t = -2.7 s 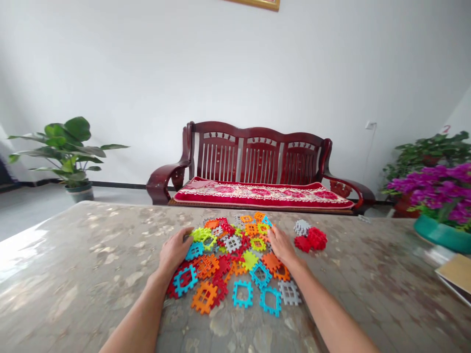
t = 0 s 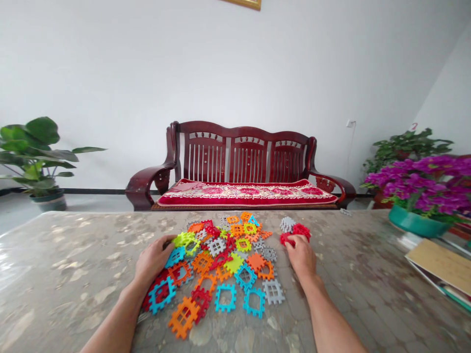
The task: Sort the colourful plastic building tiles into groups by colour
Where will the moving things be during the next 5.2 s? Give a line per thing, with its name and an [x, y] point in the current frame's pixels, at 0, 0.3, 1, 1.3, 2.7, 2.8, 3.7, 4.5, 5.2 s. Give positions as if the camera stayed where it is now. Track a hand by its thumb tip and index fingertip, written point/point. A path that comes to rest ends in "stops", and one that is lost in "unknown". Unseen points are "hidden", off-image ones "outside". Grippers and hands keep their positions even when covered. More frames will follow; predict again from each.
red window tile: [213, 232] [213, 232] [213, 232] [213, 232] [216, 228] [221, 227] [256, 238] [261, 237] [262, 243]
right hand: [289, 242]/[287, 240] [289, 243]/[286, 242] [235, 255]/[232, 245] [225, 251]/[221, 238] [223, 226]/[217, 223] [228, 225]/[223, 220] [256, 240]/[259, 233] [262, 241]/[263, 231] [261, 249]/[258, 238]

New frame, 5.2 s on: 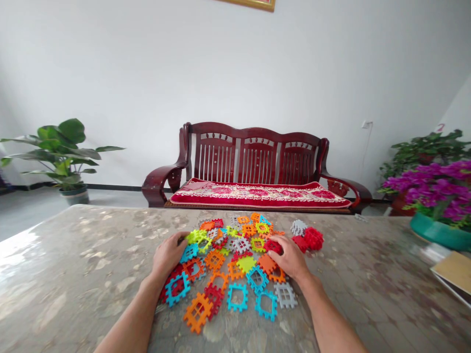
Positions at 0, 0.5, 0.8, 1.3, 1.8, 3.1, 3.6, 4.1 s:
red window tile: [273, 245] [276, 243] [276, 242] [277, 242] [306, 228] [314, 232] stops
right hand: [272, 251]/[269, 239] [273, 247]/[271, 241] [275, 246]/[273, 241] [277, 246]/[276, 237] [304, 229]/[306, 223] [313, 232]/[318, 224] stops

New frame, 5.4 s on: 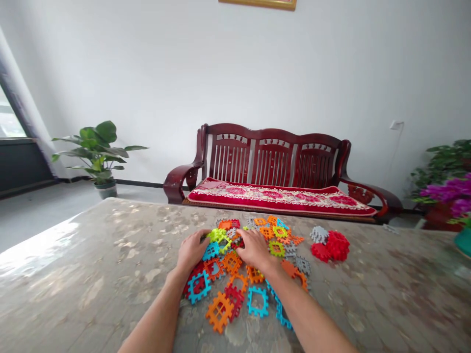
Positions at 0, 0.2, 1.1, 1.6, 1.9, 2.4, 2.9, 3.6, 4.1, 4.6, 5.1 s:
red frame tile: [238, 243] [238, 242] [285, 247] [325, 233] [341, 232] [339, 235] stops
orange frame tile: [237, 284] [237, 284] [237, 284] [237, 284] [237, 284] [237, 284] [237, 284] [235, 255] [240, 282] stops
red window tile: [233, 299] [233, 299] [233, 299] [233, 299] [233, 299] [233, 299] [233, 299] [233, 299] [231, 302] [230, 299] [252, 258]
right hand: [239, 248]/[235, 233] [241, 246]/[232, 232] [286, 252]/[285, 240] [322, 237]/[328, 232] [339, 234]/[348, 232] [322, 238]/[320, 233] [235, 267]/[229, 263] [237, 253]/[234, 257] [233, 317]/[215, 289] [229, 313]/[220, 293] [259, 256]/[259, 256]

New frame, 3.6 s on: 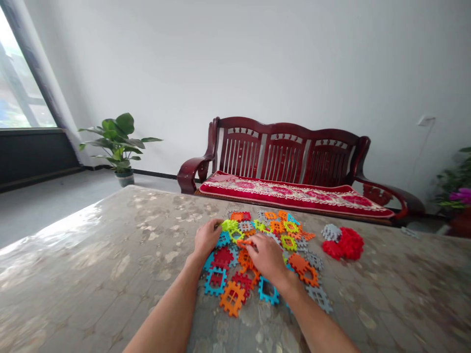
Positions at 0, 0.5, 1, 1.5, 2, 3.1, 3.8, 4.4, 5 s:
orange frame tile: [247, 245] [252, 270] stops
red window tile: [242, 284] [243, 287] [242, 284] [263, 249] [285, 240] [315, 225] [361, 231] [352, 233] [349, 232]
right hand: [249, 243]/[246, 247] [245, 300]/[229, 274] [241, 297]/[234, 278] [271, 248]/[270, 248] [285, 249]/[281, 238] [315, 232]/[315, 223] [360, 236]/[365, 229] [357, 236]/[361, 228] [341, 231]/[362, 224]

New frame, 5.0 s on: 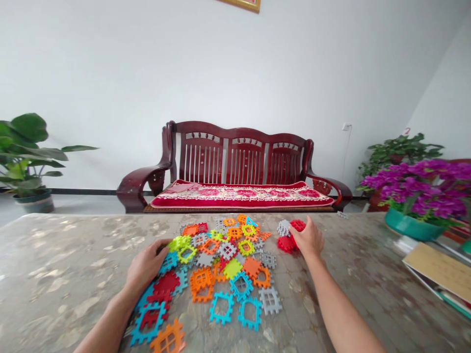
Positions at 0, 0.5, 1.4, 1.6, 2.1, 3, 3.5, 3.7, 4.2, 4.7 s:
blue frame tile: [149, 322] [149, 322] [149, 322] [149, 322] [145, 323] [193, 287] [190, 298] stops
red solid tile: [166, 285] [166, 285] [166, 285] [166, 285] [166, 285] [166, 285] [172, 281] [174, 281] [179, 273] [213, 260]
red lattice tile: [153, 310] [153, 310] [153, 310] [153, 310] [150, 316] [207, 290] hidden hidden hidden [213, 287]
right hand: [291, 226]/[307, 217] [295, 229]/[307, 220] [241, 253]/[236, 249] [220, 272]/[212, 269] [147, 333]/[154, 300] [197, 265]/[198, 266] [178, 281]/[176, 275] [169, 294]/[172, 281] [184, 270]/[181, 271] [217, 251]/[210, 251]

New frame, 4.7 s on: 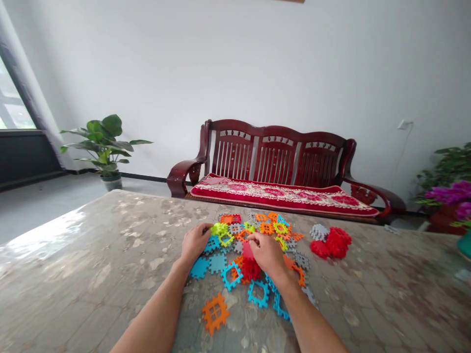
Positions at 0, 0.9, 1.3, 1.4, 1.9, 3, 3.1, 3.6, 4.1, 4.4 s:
red solid tile: [249, 249] [248, 257] [252, 251] [253, 256] [251, 266] [320, 236] [320, 237] [319, 244] stops
red lattice tile: [250, 270] [250, 270] [250, 270] [250, 270] [252, 272] [319, 245] [319, 245] [319, 248] stops
right hand: [253, 241]/[246, 241] [249, 271]/[245, 248] [256, 265]/[247, 245] [259, 271]/[248, 249] [254, 284]/[242, 260] [324, 243]/[314, 227] [325, 244]/[314, 228] [327, 250]/[313, 233] [324, 251]/[309, 234] [291, 254]/[286, 238]

